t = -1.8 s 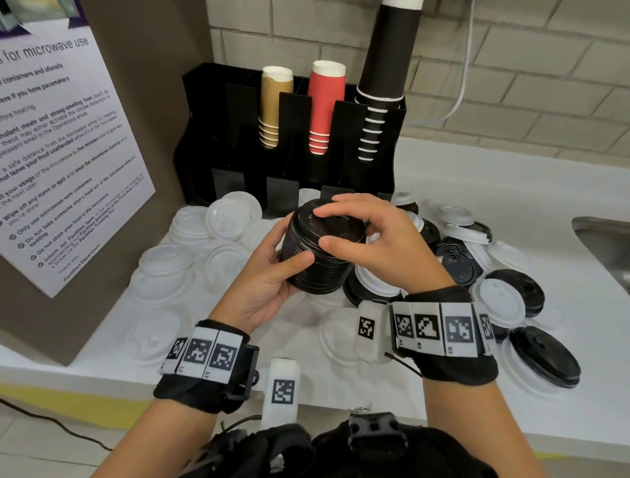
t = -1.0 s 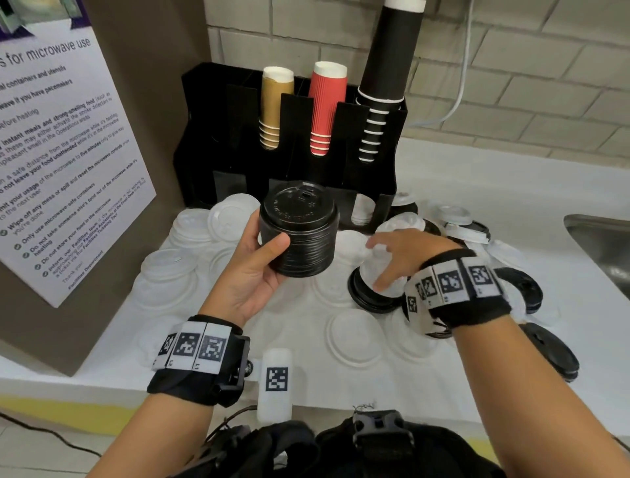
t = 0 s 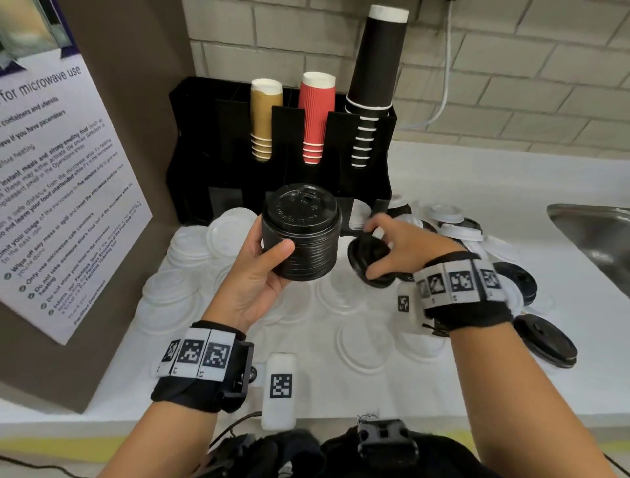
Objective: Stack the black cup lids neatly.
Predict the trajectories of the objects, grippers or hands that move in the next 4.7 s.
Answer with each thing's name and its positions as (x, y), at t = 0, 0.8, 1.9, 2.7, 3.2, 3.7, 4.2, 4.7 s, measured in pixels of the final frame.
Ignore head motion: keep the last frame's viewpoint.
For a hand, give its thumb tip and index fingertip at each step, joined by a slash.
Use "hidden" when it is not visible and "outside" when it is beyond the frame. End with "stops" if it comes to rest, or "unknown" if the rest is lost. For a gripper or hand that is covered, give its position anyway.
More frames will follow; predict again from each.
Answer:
stack of black cup lids: (301, 233) (318, 242) (326, 233) (345, 238) (346, 242) (349, 244) (347, 223) (346, 219)
black cup lid: (370, 260) (333, 207) hidden hidden hidden hidden hidden hidden
black cup lid: (463, 260) (463, 260) (454, 262) (449, 206) (379, 202) (370, 208) hidden hidden
white cup lid: hidden hidden (442, 297) (442, 297) (442, 297) (442, 297) (442, 297) (433, 286)
left hand: (300, 248)/(295, 211) (319, 246)/(309, 209) (326, 248)/(317, 213) (359, 267)/(338, 219) (347, 254)/(340, 216) (353, 259)/(341, 217) (356, 255)/(340, 207) (354, 248)/(341, 204)
right hand: (368, 277)/(363, 234) (320, 221)/(319, 194) (443, 269)/(448, 238) (442, 207)/(444, 177) (369, 200)/(366, 176) (351, 211)/(346, 190) (419, 286)/(419, 261) (417, 297)/(418, 262)

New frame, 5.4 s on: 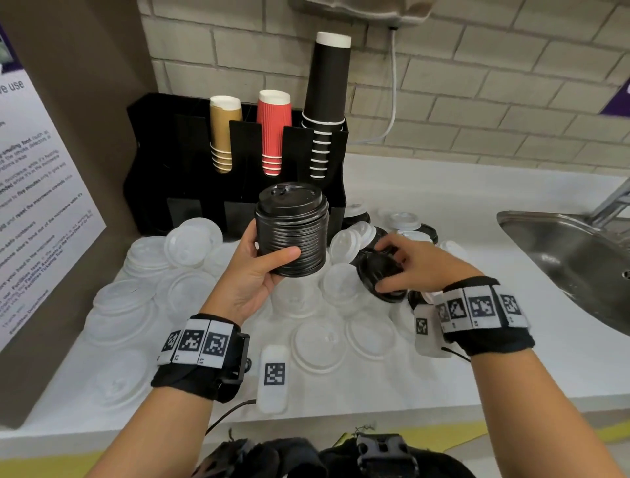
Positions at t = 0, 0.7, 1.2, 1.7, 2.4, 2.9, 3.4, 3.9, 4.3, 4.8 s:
stack of black cup lids: (292, 230) (315, 257) (316, 257) (307, 246) (282, 235) (282, 237) (299, 242) (314, 257) (309, 251) (306, 245)
black cup lid: (380, 275) (326, 217) (324, 220) hidden hidden hidden hidden hidden hidden hidden
black cup lid: hidden hidden hidden hidden (373, 232) (373, 235) (366, 186) (319, 217) (317, 208) hidden
left hand: (296, 254)/(287, 216) (312, 273)/(309, 228) (314, 274)/(311, 227) (306, 264)/(300, 221) (282, 252)/(276, 218) (281, 254)/(274, 218) (296, 258)/(290, 220) (308, 256)/(307, 226) (299, 252)/(298, 221) (307, 261)/(299, 219)
right hand: (375, 286)/(373, 252) (321, 226)/(313, 195) (313, 241)/(304, 199) (325, 204)/(320, 172) (372, 252)/(382, 218) (366, 248)/(368, 216) (362, 186)/(368, 163) (320, 215)/(313, 202) (313, 221)/(312, 199) (329, 205)/(325, 179)

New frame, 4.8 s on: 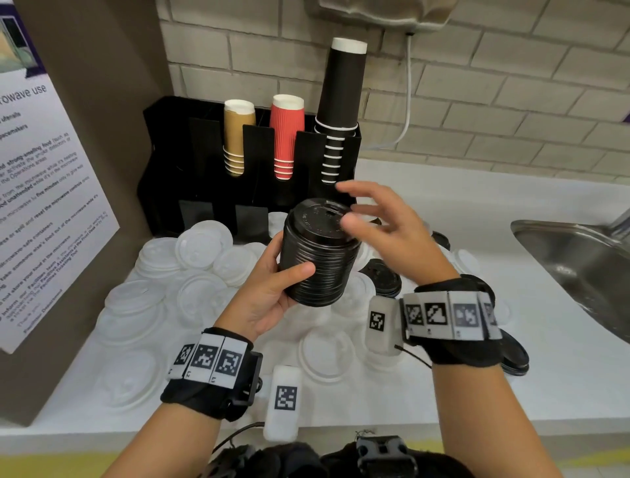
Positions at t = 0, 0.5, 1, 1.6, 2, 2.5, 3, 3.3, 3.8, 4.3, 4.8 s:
stack of black cup lids: (318, 252) (311, 246) (305, 249) (324, 261) (326, 260) (332, 255) (341, 240) (344, 244) (344, 252) (337, 264) (331, 263)
black cup lid: (381, 278) (377, 276) (386, 230) (339, 218) (336, 220) hidden hidden hidden hidden hidden hidden
black cup lid: (513, 354) (513, 354) (513, 354) (513, 354) (513, 354) (513, 354) (486, 340) (486, 342) (426, 240) (357, 221) (342, 223)
left hand: (319, 269)/(311, 226) (305, 265)/(301, 225) (302, 269)/(295, 227) (320, 271)/(316, 230) (320, 267)/(318, 233) (329, 272)/(321, 231) (342, 256)/(333, 225) (340, 261)/(335, 229) (341, 272)/(336, 232) (327, 270)/(328, 234) (327, 272)/(323, 233)
right hand: (343, 213)/(339, 186) (375, 299)/(370, 259) (379, 237)/(381, 209) (342, 217)/(334, 201) (334, 233)/(332, 207) (341, 233)/(340, 197) (467, 325)/(483, 310) (479, 345)/(486, 321) (425, 243)/(425, 213) (349, 229)/(352, 196) (330, 234)/(329, 206)

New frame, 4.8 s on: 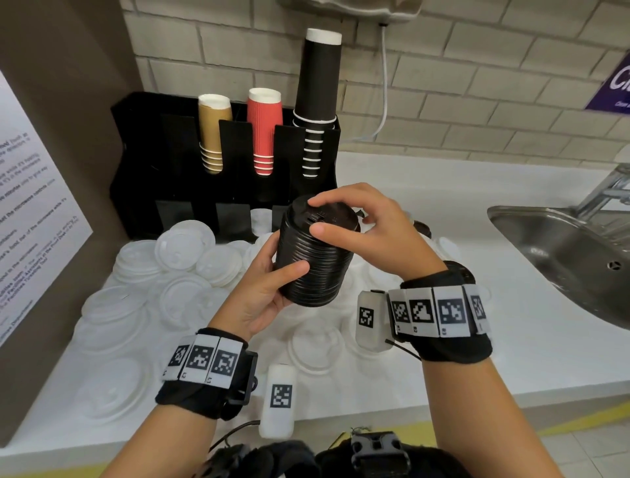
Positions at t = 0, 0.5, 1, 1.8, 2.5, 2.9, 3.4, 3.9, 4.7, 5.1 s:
stack of black cup lids: (315, 256) (306, 245) (306, 245) (307, 244) (317, 258) (316, 258) (310, 245) (309, 242) (316, 243) (314, 242)
black cup lid: (426, 306) (426, 306) (426, 306) (421, 299) (342, 208) (326, 216) hidden hidden hidden hidden
black cup lid: (456, 275) (456, 275) (456, 275) (456, 275) (456, 275) (456, 275) (456, 275) (449, 279) (334, 197) (325, 197)
white cup lid: hidden (434, 287) (419, 243) (374, 268) (374, 268) (374, 268) (374, 268) (374, 268) hidden hidden
left hand: (312, 266)/(306, 227) (301, 258)/(296, 225) (304, 258)/(294, 225) (296, 258)/(294, 223) (312, 273)/(308, 233) (307, 272)/(306, 232) (309, 263)/(299, 227) (307, 258)/(296, 227) (307, 262)/(300, 222) (313, 260)/(301, 220)
right hand: (313, 228)/(311, 199) (421, 301)/(428, 270) (395, 260)/(409, 229) (407, 296)/(419, 280) (347, 215)/(341, 188) (318, 234)/(317, 202) (399, 211)/(408, 196) (444, 279)/(450, 260) (315, 224)/(316, 182) (319, 210)/(314, 185)

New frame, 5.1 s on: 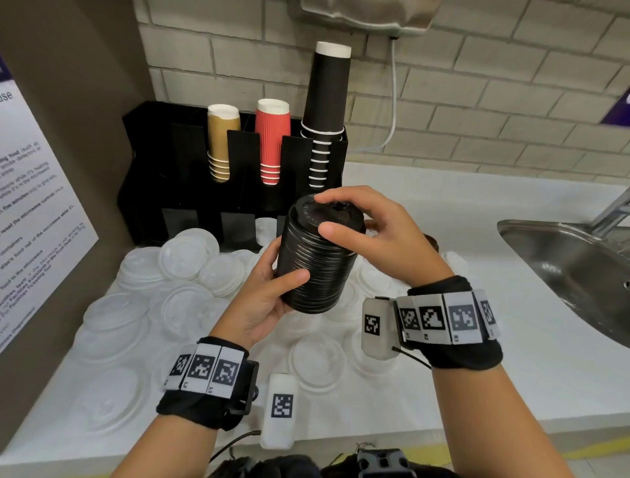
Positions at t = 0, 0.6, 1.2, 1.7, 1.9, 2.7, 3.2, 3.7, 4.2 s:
stack of black cup lids: (317, 257) (309, 247) (300, 243) (308, 240) (310, 239) (312, 237) (301, 209) (287, 205) (298, 214)
black cup lid: (408, 270) (408, 270) (407, 264) (372, 203) (355, 190) (322, 191) hidden hidden hidden
black cup lid: (423, 243) (423, 243) (423, 243) (423, 243) (423, 243) (423, 243) (423, 243) (416, 244) (411, 220)
left hand: (315, 276)/(305, 232) (302, 269)/(296, 230) (291, 266)/(285, 228) (298, 258)/(294, 225) (301, 257)/(296, 224) (306, 252)/(299, 217) (293, 231)/(287, 200) (286, 222)/(274, 193) (298, 235)/(287, 205)
right hand: (322, 225)/(319, 199) (416, 246)/(415, 253) (415, 284)/(398, 245) (364, 212)/(383, 183) (350, 204)/(354, 150) (316, 207)/(309, 173) (419, 188)/(421, 192) (399, 248)/(417, 247) (399, 225)/(421, 207)

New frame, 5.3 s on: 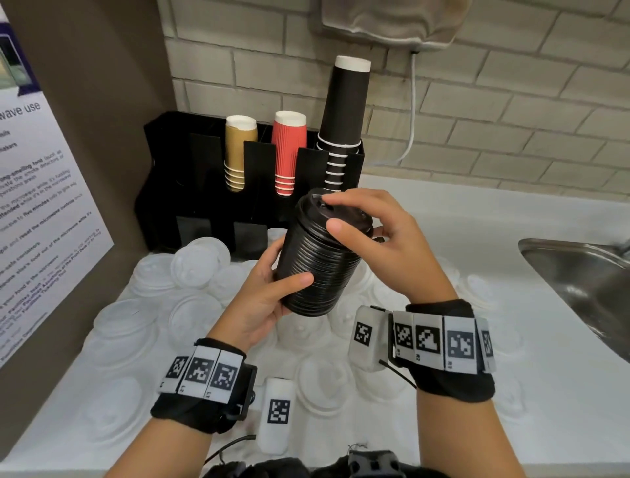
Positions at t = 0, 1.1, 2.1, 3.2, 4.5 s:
stack of black cup lids: (320, 257) (281, 233) (295, 246) (265, 258) (79, 171)
black cup lid: hidden (372, 240) (376, 181) (266, 207) hidden
left hand: (311, 278)/(305, 236) (270, 257)/(267, 225) (285, 268)/(279, 236) (256, 283)/(252, 245) (57, 199)/(68, 169)
right hand: (331, 222)/(327, 197) (375, 235)/(379, 224) (403, 192)/(393, 155) (276, 236)/(268, 201) (146, 422)/(116, 370)

